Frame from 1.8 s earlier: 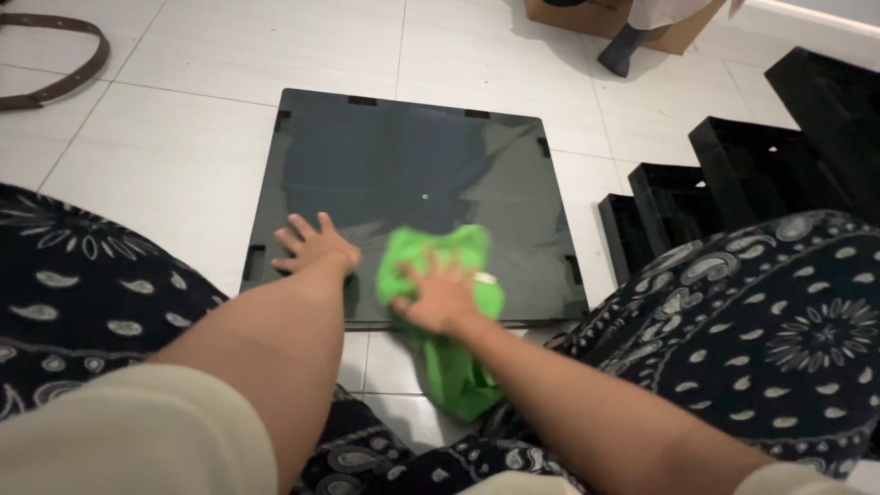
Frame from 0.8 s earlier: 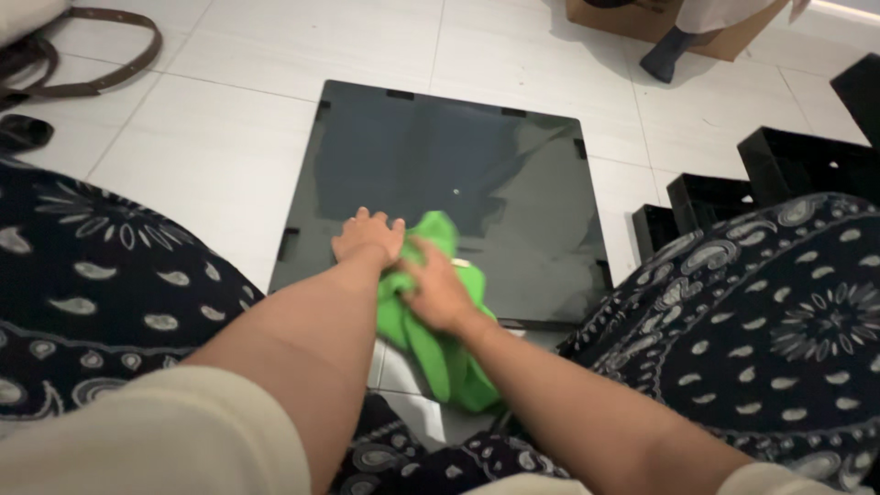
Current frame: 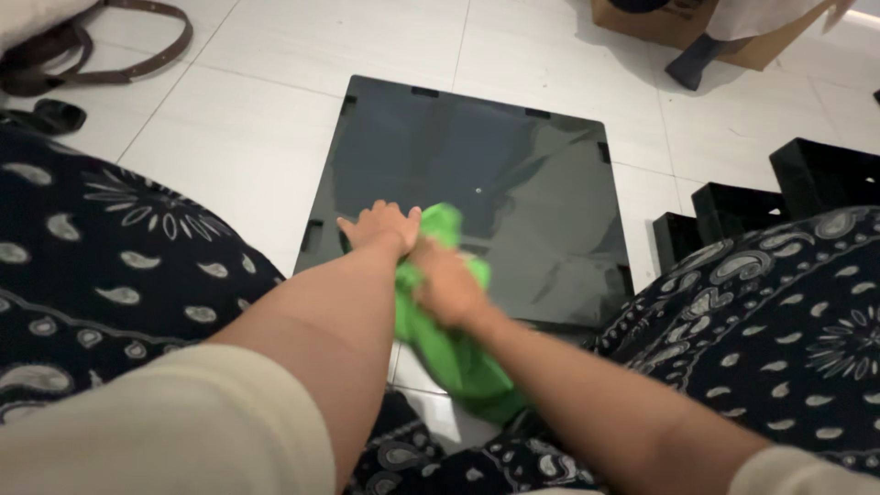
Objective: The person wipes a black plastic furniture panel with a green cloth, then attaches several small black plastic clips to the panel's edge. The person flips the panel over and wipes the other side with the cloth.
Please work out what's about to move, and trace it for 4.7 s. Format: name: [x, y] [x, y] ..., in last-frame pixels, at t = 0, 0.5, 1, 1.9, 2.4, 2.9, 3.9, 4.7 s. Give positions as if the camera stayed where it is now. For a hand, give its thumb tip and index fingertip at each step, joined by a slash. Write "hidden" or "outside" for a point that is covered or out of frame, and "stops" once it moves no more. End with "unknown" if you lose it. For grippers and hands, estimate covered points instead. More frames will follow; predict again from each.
green cloth: [448, 313] [494, 277] [527, 282] [435, 261] [484, 242] [443, 266] [491, 269] [463, 244]
left hand: [413, 210]/[390, 211] [411, 208]/[390, 215] [405, 208]/[389, 210] [431, 195]/[418, 180] [425, 210]/[411, 194] [417, 224]/[398, 216] [421, 227]/[398, 211] [412, 209]/[383, 190]
right hand: [425, 290]/[421, 249] [447, 263]/[477, 222] [515, 238]/[560, 218] [391, 246]/[416, 203] [469, 222]/[480, 187] [407, 256]/[428, 199] [461, 254]/[475, 216] [435, 236]/[443, 197]

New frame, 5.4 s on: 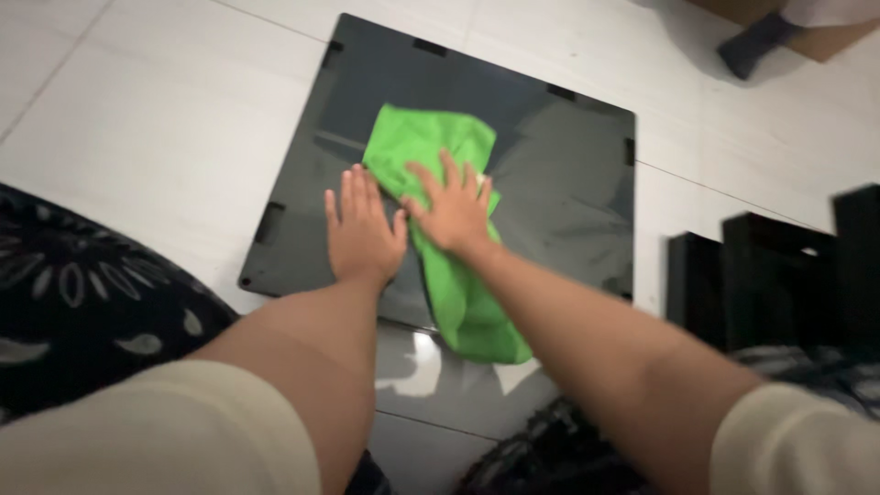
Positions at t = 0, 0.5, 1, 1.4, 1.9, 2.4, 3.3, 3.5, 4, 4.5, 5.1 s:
green cloth: [445, 227] [578, 249] [537, 152] [587, 212] [514, 138] [458, 230] [403, 124] [401, 125] [309, 228] [587, 176] [520, 226]
left hand: [401, 211]/[364, 171] [403, 217]/[368, 170] [405, 224]/[371, 175] [401, 224]/[366, 175] [407, 220]/[368, 177] [406, 223]/[366, 184] [412, 230]/[370, 190] [413, 235]/[378, 189] [425, 257]/[415, 210] [414, 245]/[405, 196] [407, 214]/[378, 168]
right hand: [412, 201]/[422, 163] [564, 193]/[598, 172] [507, 118]/[528, 85] [569, 164]/[604, 146] [481, 102]/[499, 71] [435, 214]/[436, 175] [357, 99]/[356, 66] [347, 105]/[346, 68] [291, 269]/[256, 265] [571, 119]/[599, 98] [490, 198]/[513, 170]

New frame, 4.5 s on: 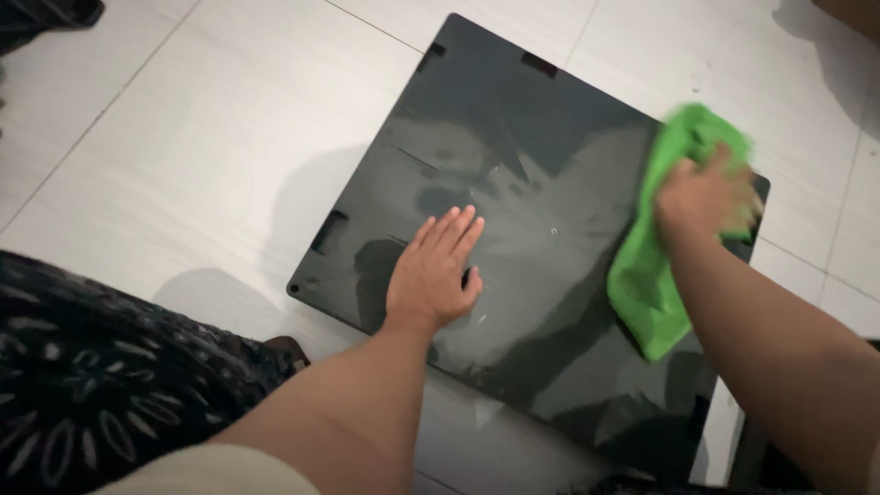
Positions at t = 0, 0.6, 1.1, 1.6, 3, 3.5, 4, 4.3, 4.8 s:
green cloth: [677, 227] [591, 270] [475, 273] [596, 369] [468, 350] [614, 368] [586, 325] [607, 346] [619, 334]
left hand: [475, 271]/[478, 219] [474, 234]/[454, 180] [477, 187]/[453, 170] [455, 233]/[438, 191] [465, 231]/[439, 196] [463, 239]/[435, 200] [453, 229]/[424, 196] [454, 230]/[424, 197] [468, 259]/[472, 213]
right hand: [677, 160]/[717, 143] [565, 233]/[597, 207] [434, 253]/[468, 214] [586, 330]/[635, 308] [438, 334]/[466, 281] [609, 341]/[665, 328] [574, 307]/[616, 271] [590, 318]/[651, 293] [599, 293]/[652, 271]

